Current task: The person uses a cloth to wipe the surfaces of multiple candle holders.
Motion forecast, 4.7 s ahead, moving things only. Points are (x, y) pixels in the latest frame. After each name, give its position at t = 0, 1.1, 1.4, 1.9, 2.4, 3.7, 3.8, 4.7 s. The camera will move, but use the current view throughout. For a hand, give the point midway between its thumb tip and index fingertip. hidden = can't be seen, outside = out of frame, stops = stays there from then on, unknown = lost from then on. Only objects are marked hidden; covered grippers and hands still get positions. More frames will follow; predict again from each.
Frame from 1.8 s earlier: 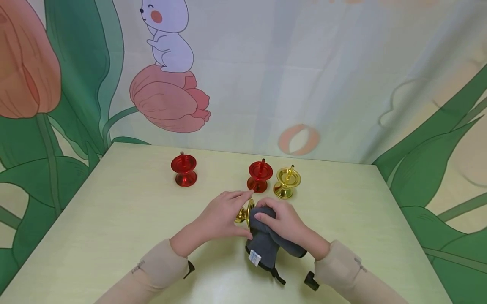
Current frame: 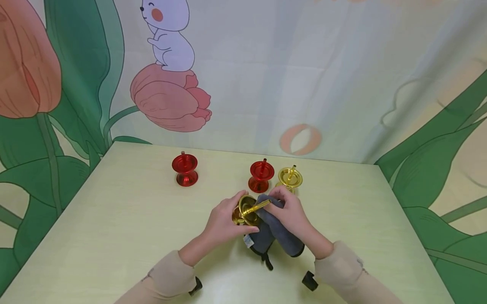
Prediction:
left hand: (252, 205) (253, 208) (254, 208) (253, 203) (250, 199) stops

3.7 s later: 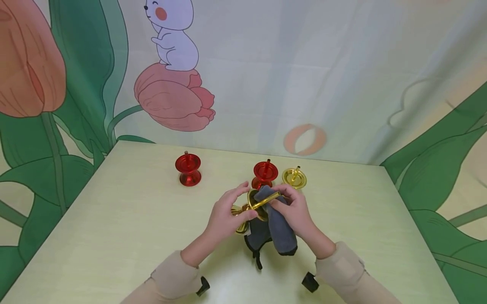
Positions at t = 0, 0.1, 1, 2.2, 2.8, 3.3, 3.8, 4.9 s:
gold candle holder: (250, 209) (251, 208) (246, 215) (251, 214) (239, 194) (241, 194) (248, 202) (251, 205)
dark gray cloth: (275, 225) (275, 225) (274, 226) (279, 214) (268, 213) (264, 221) (265, 224) (270, 227)
left hand: (254, 196) (254, 195) (254, 198) (254, 202) (237, 179) (239, 182) (245, 184) (245, 182)

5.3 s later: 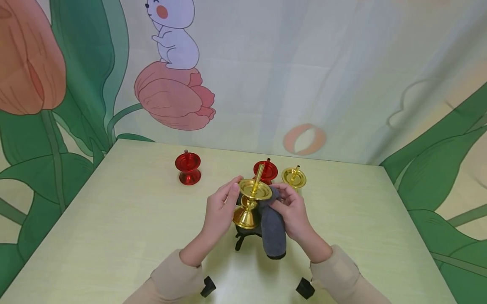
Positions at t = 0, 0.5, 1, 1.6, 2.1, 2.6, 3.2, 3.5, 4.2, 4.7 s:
gold candle holder: (251, 200) (251, 199) (252, 199) (256, 201) (256, 200) (252, 205) (247, 203) (233, 177) (226, 168) (227, 171)
dark gray cloth: (271, 225) (270, 223) (272, 223) (277, 224) (278, 222) (276, 225) (276, 226) (278, 223) (283, 225) (283, 226)
left hand: (242, 179) (248, 178) (247, 179) (247, 178) (254, 187) (253, 192) (247, 189) (235, 167) (229, 160) (229, 162)
right hand: (266, 191) (266, 189) (268, 190) (273, 189) (272, 191) (269, 195) (273, 196) (280, 195) (284, 197) (285, 199)

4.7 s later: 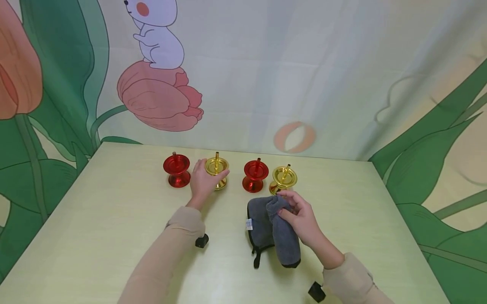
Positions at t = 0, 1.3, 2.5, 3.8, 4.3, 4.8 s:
red candle holder: (255, 175) (255, 175) (259, 183) (264, 209) (261, 207) (259, 207)
dark gray cloth: (275, 225) (282, 228) (294, 223) (284, 220) (283, 220) (286, 216)
left hand: (219, 163) (254, 161) (259, 176) (268, 201) (266, 199) (264, 202)
right hand: (276, 199) (283, 200) (297, 197) (275, 192) (281, 193) (283, 190)

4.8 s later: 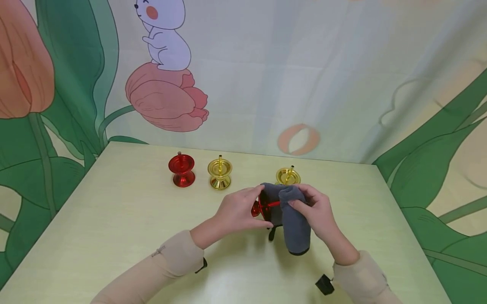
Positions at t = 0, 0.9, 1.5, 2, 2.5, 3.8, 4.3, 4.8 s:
red candle holder: (263, 205) (257, 207) (259, 212) (262, 218) (258, 214) (259, 212) (256, 215) (254, 210)
dark gray cloth: (289, 216) (283, 216) (282, 227) (285, 239) (281, 235) (280, 232) (281, 237) (282, 226)
left hand: (267, 202) (264, 203) (266, 208) (268, 214) (268, 210) (266, 207) (266, 211) (261, 208)
right hand: (286, 191) (272, 202) (268, 210) (269, 210) (269, 206) (268, 203) (267, 209) (273, 194)

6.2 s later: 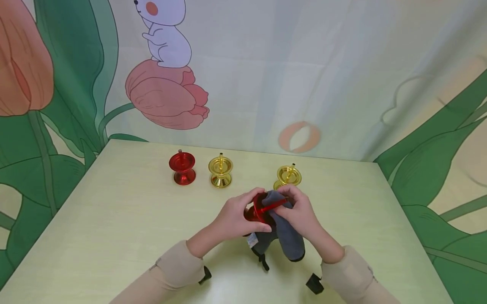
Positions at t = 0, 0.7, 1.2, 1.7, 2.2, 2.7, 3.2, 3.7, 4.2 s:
red candle holder: (257, 211) (257, 216) (260, 213) (258, 211) (259, 207) (261, 205) (262, 208) (264, 213) (253, 197)
dark gray cloth: (281, 227) (283, 229) (283, 227) (282, 227) (283, 227) (283, 226) (285, 228) (290, 215) (279, 209)
left hand: (267, 204) (265, 197) (264, 192) (258, 190) (267, 202) (264, 193) (270, 203) (267, 202) (252, 183)
right hand: (271, 196) (273, 195) (274, 193) (273, 192) (274, 193) (276, 191) (275, 194) (283, 185) (282, 186)

